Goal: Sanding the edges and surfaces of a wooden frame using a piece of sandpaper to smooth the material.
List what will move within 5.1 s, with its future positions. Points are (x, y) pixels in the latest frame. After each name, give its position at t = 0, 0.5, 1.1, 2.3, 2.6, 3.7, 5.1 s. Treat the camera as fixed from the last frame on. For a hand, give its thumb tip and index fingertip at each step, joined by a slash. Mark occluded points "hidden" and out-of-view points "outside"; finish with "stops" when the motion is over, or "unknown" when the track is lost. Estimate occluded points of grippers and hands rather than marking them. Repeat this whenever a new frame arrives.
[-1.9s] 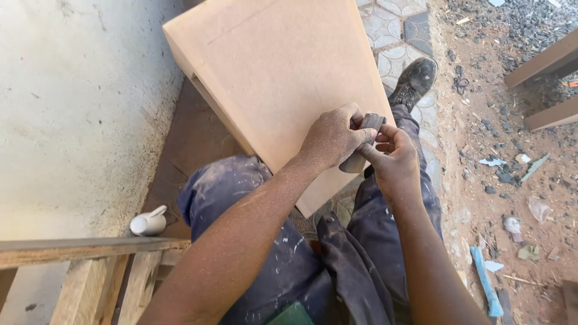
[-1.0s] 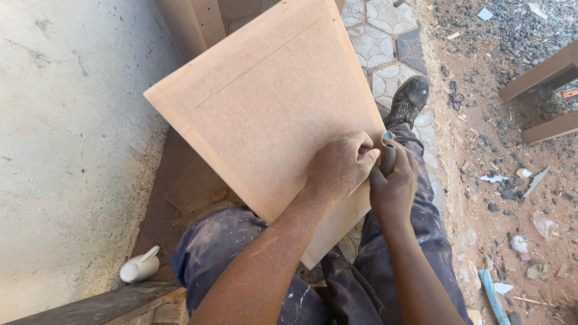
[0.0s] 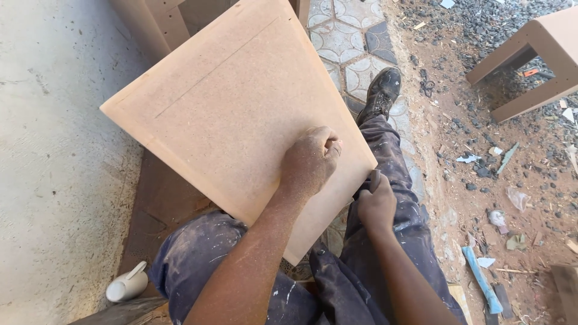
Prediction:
folded sandpaper: (370, 181) (343, 153) (346, 143) (351, 135) (358, 150) (375, 145) (294, 3)
left hand: (337, 145)/(337, 140) (330, 138)/(333, 136) (330, 131)/(331, 135) (326, 124)/(325, 133) (323, 119)/(321, 133) (321, 122)/(320, 142) (305, 71)/(291, 54)
right hand: (369, 194)/(370, 181) (334, 165)/(342, 144) (336, 153)/(342, 125) (337, 134)/(345, 123) (346, 155)/(356, 133) (366, 150)/(372, 132) (305, 38)/(308, 18)

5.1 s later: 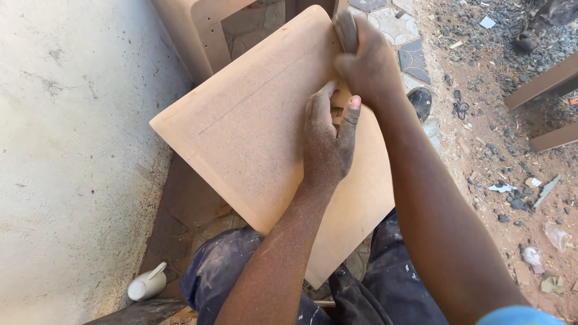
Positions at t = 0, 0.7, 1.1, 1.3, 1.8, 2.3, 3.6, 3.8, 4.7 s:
folded sandpaper: (346, 32) (398, 181) (397, 191) (399, 191) (401, 192) (358, 160) (383, 156) (345, 78) (337, 64)
left hand: (354, 102)/(338, 82) (370, 143)/(368, 147) (368, 141)/(368, 141) (370, 142)/(371, 142) (367, 135)/(368, 134) (354, 123)/(353, 119) (358, 110)/(347, 92) (364, 108)/(339, 77) (363, 104)/(335, 70)
right hand: (353, 66)/(358, 47) (387, 200)/(393, 179) (391, 208)/(400, 181) (392, 210)/(400, 182) (400, 212)/(403, 184) (361, 180)/(361, 151) (376, 168)/(382, 139) (337, 84)/(334, 66) (332, 70)/(334, 51)

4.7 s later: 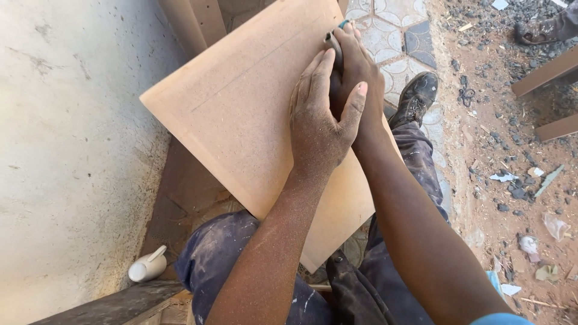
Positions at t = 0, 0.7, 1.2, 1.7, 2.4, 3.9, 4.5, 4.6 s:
wooden box frame: (274, 126) (285, 133) (283, 133) (286, 137) (283, 131) (284, 134) (282, 131) (283, 129)
folded sandpaper: (335, 45) (355, 92) (343, 85) (351, 132) outside (318, 38) (337, 60) (324, 1)
left hand: (360, 87)/(332, 51) (359, 86)/(329, 48) (345, 84)/(312, 54) (296, 38)/(267, 1) (288, 5)/(256, 1) (316, 22)/(271, 1) (312, 6)/(271, 3) outside/(272, 2)
right hand: (330, 51)/(332, 31) (348, 110)/(356, 78) (340, 102)/(343, 70) (342, 140)/(353, 115) outside (308, 45)/(319, 9) (323, 68)/(350, 39) (313, 6)/outside

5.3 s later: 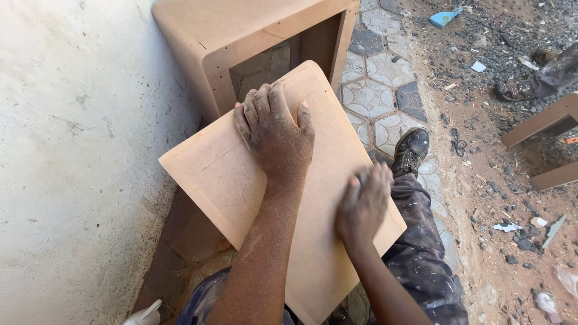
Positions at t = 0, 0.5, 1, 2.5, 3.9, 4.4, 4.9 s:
wooden box frame: (287, 194) (287, 187) (289, 190) (289, 186) (286, 179) stops
folded sandpaper: (366, 177) (343, 133) (341, 97) (401, 219) (359, 170) (368, 156) (405, 217)
left hand: (303, 105)/(279, 88) (302, 112)/(280, 89) (297, 110)/(281, 91) (338, 133)/(333, 143) (343, 138)/(343, 136) (367, 146)/(359, 141) (362, 146)/(357, 140)
right hand: (353, 181)/(374, 167) (329, 141)/(350, 120) (324, 92)/(332, 90) (390, 218)/(402, 203) (347, 175)/(369, 154) (344, 160)/(365, 143) (392, 215)/(413, 209)

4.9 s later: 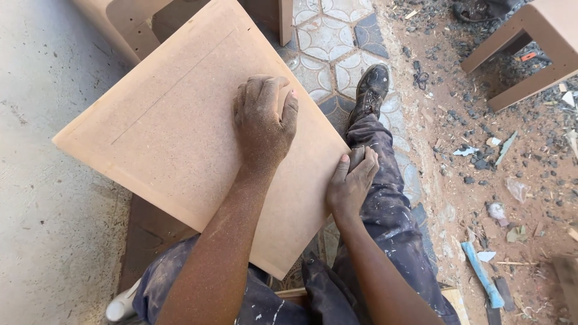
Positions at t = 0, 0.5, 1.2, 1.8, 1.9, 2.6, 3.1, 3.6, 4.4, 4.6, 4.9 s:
wooden box frame: (217, 135) (218, 135) (220, 137) (225, 144) (223, 143) (224, 146) (221, 143) (222, 141) (225, 138) (226, 139) (215, 136)
folded sandpaper: (358, 158) (319, 114) (281, 55) (309, 126) (285, 98) (306, 134) (215, 0) (344, 144) (390, 145) (365, 168) (341, 161)
left hand: (292, 88)/(287, 83) (293, 89)/(291, 85) (289, 76)/(286, 70) (221, 55)/(179, 28) (216, 41)/(178, 26) (220, 54)/(179, 28) (218, 30)/(178, 24) (281, 98)/(267, 58) (339, 185)/(347, 158) (330, 177)/(336, 147) (324, 147)/(327, 135)
right hand: (345, 158)/(366, 148) (313, 120)/(324, 99) (277, 74)/(285, 44) (298, 137)/(318, 110) (276, 112)/(294, 80) (300, 150)/(308, 114) (208, 22)/outside (328, 150)/(352, 126) (379, 150)/(387, 150) (361, 180)/(365, 168) (337, 174)/(339, 158)

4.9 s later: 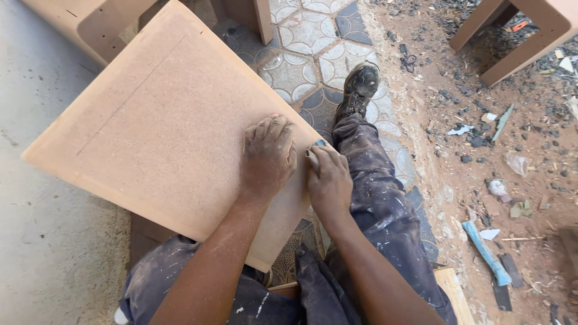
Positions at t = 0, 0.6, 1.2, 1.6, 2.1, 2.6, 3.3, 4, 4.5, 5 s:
wooden box frame: (182, 140) (185, 138) (185, 141) (188, 143) (188, 150) (205, 173) (216, 209) (207, 210) (204, 201) (203, 197)
folded sandpaper: (315, 152) (331, 153) (318, 149) (275, 113) (288, 123) (310, 180) (316, 211) (316, 189) (293, 183) (284, 146)
left hand: (292, 139)/(294, 127) (289, 136)/(294, 125) (241, 96)/(236, 78) (241, 97)/(228, 76) (201, 44)/(138, 23) (260, 89)/(202, 46) (264, 128)/(220, 77) (270, 137)/(223, 88) (259, 94)/(236, 79) (235, 80)/(234, 73)
right hand: (312, 165)/(313, 149) (324, 161)/(324, 147) (316, 154)/(313, 142) (271, 122)/(269, 105) (286, 133)/(280, 119) (304, 191)/(300, 174) (307, 222)/(310, 208) (306, 193)/(311, 175) (281, 195)/(291, 168) (278, 163)/(281, 134)

